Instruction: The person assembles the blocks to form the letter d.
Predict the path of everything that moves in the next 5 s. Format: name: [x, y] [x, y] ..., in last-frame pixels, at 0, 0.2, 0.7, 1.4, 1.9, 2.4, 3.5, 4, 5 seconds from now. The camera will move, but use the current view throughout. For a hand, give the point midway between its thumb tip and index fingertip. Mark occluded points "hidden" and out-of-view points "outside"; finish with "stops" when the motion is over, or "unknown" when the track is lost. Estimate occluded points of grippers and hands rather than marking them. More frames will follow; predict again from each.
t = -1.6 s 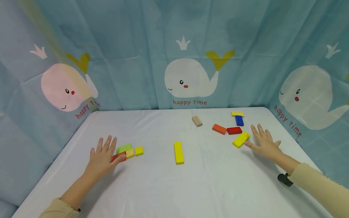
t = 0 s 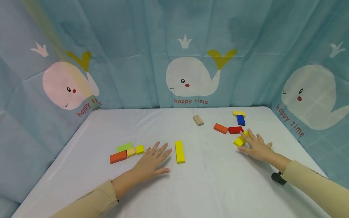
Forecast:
long yellow block: [242, 139] [242, 139] [242, 139] [242, 139] [241, 139] [228, 141] [206, 147] [203, 148] [203, 149]
left hand: [167, 161] [171, 159] [177, 157] stops
right hand: [237, 142] [238, 143] [239, 143] [237, 142] [235, 143] [224, 145] [203, 152] [200, 150] [200, 150]

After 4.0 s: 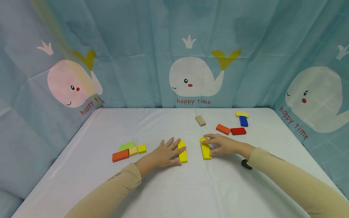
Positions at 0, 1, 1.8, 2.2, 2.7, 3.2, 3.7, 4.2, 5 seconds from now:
long yellow block: [183, 151] [186, 155] [204, 176] [206, 176] [211, 175] stops

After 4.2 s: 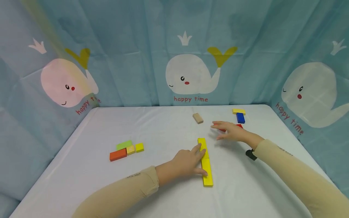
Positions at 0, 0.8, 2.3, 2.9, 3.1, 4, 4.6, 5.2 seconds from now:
red block: [239, 126] [234, 128] [232, 121] [210, 124] [203, 128] [201, 131] stops
right hand: [211, 134] [233, 132] [232, 116] [210, 120] [202, 123] [199, 128] stops

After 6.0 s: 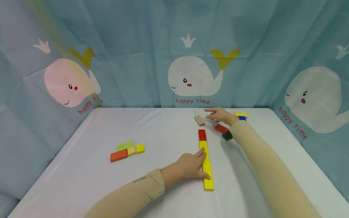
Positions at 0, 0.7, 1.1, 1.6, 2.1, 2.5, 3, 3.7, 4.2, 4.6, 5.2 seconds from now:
left hand: [205, 168] [205, 168] [205, 168] [205, 167] [205, 167] [205, 167] [205, 168] [194, 160] [187, 139] [197, 133] [215, 133]
right hand: [202, 114] [196, 120] [200, 120] [198, 123] [198, 124] [197, 124] [198, 121] [206, 137] [201, 168] [201, 169] [200, 175]

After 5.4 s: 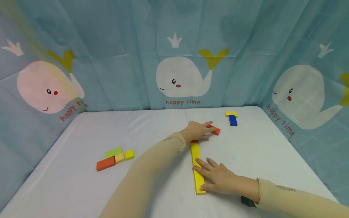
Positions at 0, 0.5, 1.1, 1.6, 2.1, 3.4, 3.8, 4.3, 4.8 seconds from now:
orange block: [214, 130] [213, 131] [209, 131] [195, 133] [185, 140] [183, 144] stops
left hand: [210, 135] [209, 134] [205, 134] [189, 135] [178, 142] [177, 147] stops

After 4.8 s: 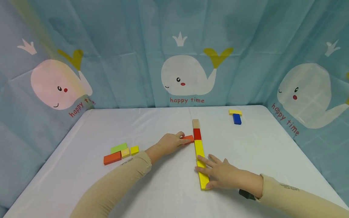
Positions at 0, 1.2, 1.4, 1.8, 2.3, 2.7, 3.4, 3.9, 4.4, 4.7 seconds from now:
left hand: [183, 144] [184, 143] [186, 140] [196, 133] [219, 130] [237, 132] [237, 131] [233, 130] stops

